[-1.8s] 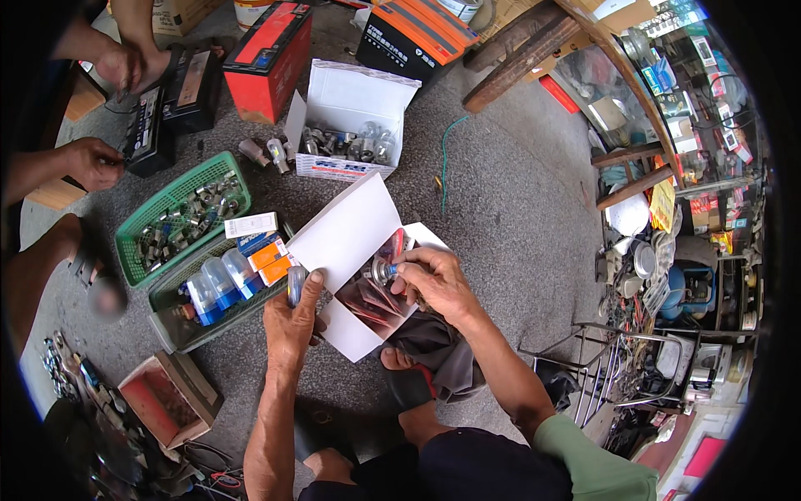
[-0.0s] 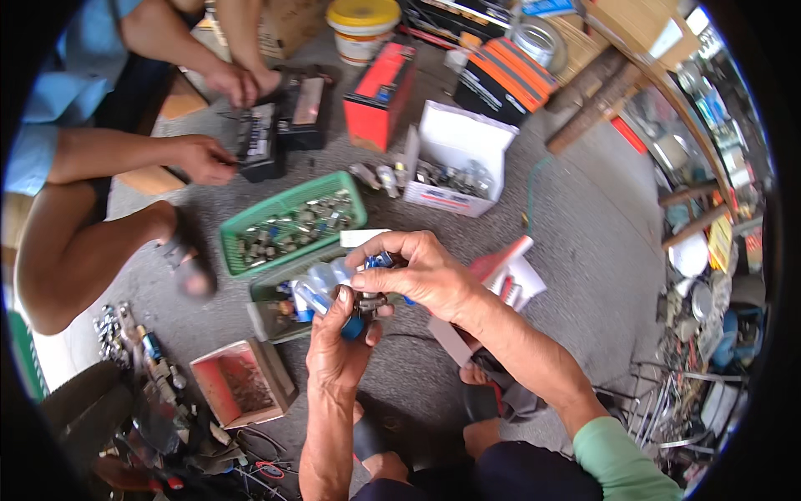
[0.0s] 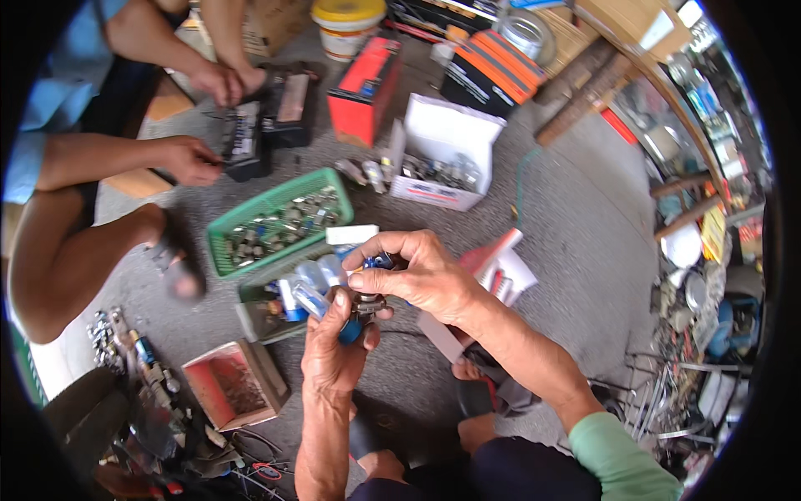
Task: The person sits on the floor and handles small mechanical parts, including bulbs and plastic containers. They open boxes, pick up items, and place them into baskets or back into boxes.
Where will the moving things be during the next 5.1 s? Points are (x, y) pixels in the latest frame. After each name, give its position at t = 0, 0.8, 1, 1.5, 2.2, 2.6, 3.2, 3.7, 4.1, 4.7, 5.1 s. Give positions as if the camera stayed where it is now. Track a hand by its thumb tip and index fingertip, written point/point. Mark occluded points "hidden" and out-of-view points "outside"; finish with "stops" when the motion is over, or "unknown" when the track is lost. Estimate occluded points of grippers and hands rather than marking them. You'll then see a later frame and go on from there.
red and white cardboard box: (482, 291) (479, 295) (469, 299) (354, 377) (337, 372) (332, 371) (336, 375) (340, 369) (351, 367) stops
clear bulb capsule with blue base: (325, 312) (451, 345) (410, 318) (285, 422) (270, 411) (270, 410) (281, 407) stops
blue halogen bulb: (377, 263) (573, 284) (561, 292) (424, 378) (428, 396) (385, 406) (352, 371) (349, 365) (352, 361) (356, 354) (359, 350)
blue halogen bulb: (368, 304) (559, 302) (549, 312) hidden hidden hidden hidden hidden hidden hidden hidden
left hand: (333, 292)/(357, 281) (445, 349)/(443, 304) (421, 316)/(417, 309) (298, 400)/(305, 404) (275, 388)/(284, 392) (278, 389)/(286, 393) (289, 387)/(300, 389) (289, 384)/(297, 386) (282, 386)/(292, 391) (279, 385)/(289, 384) (279, 386)/(288, 391)
right hand: (360, 275)/(350, 269) (583, 263)/(574, 255) (557, 273)/(548, 266) (403, 360)/(382, 338) (393, 385)/(374, 355) (358, 387)/(363, 373) (345, 348)/(351, 341) (353, 383)/(355, 355) (347, 376)/(348, 356) (346, 368)/(350, 350) (346, 389)/(351, 380)

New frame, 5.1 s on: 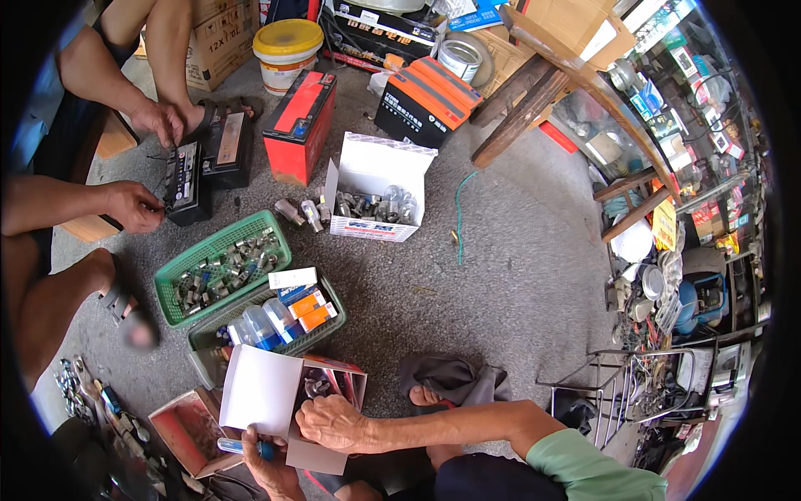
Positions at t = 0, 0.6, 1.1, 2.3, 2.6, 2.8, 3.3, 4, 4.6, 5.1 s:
clear bulb capsule with blue base: (245, 447) (253, 439) (252, 448) (329, 390) (331, 398) (287, 450) (276, 442) (293, 406) stops
blue halogen bulb: (317, 387) (315, 387) (319, 402) (348, 294) (385, 286) (407, 289) (360, 388) (365, 309) (372, 300) (379, 297)
blue halogen bulb: hidden hidden hidden hidden hidden (322, 420) (325, 397) (358, 347) (372, 323) (385, 315)
left hand: (246, 429)/(255, 433) (259, 421)/(264, 424) (256, 427)/(267, 436) (319, 402)/(307, 380) (326, 408)/(313, 396) (314, 433)/(305, 428) (314, 421)/(302, 415) (326, 394)/(328, 390) stops
right hand: (310, 426)/(313, 416) (323, 395)/(326, 385) (331, 408)/(329, 389) (329, 319)/(338, 309) (359, 288)/(359, 302) (382, 303)/(367, 309) (330, 414)/(299, 387) (373, 310)/(369, 297) (383, 330)/(367, 294) (370, 211)/(373, 214)

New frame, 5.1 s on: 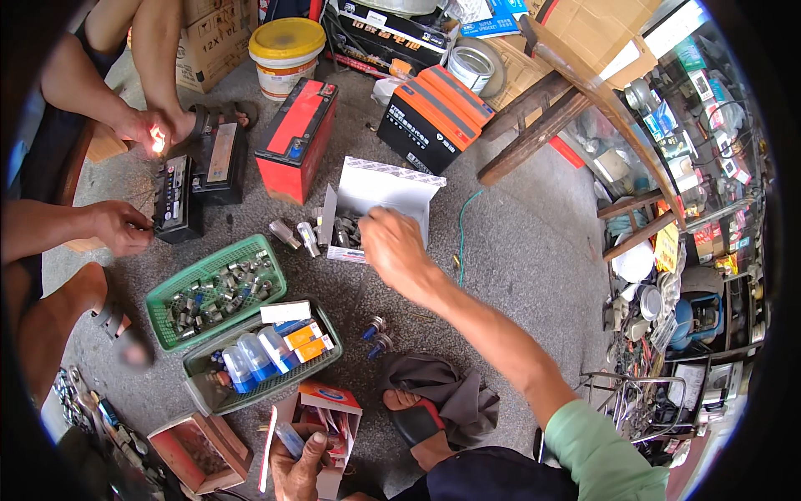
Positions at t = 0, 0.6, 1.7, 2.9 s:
clear bulb capsule with blue base: (290, 440) (254, 469) (234, 455) (235, 449)
left hand: (323, 431)/(324, 426) (265, 447)/(244, 439) (245, 444)/(221, 444) (252, 436)/(223, 439)
right hand: (368, 239)/(370, 241) (366, 211)/(369, 213) (367, 220)/(367, 223) (375, 199)/(376, 205)

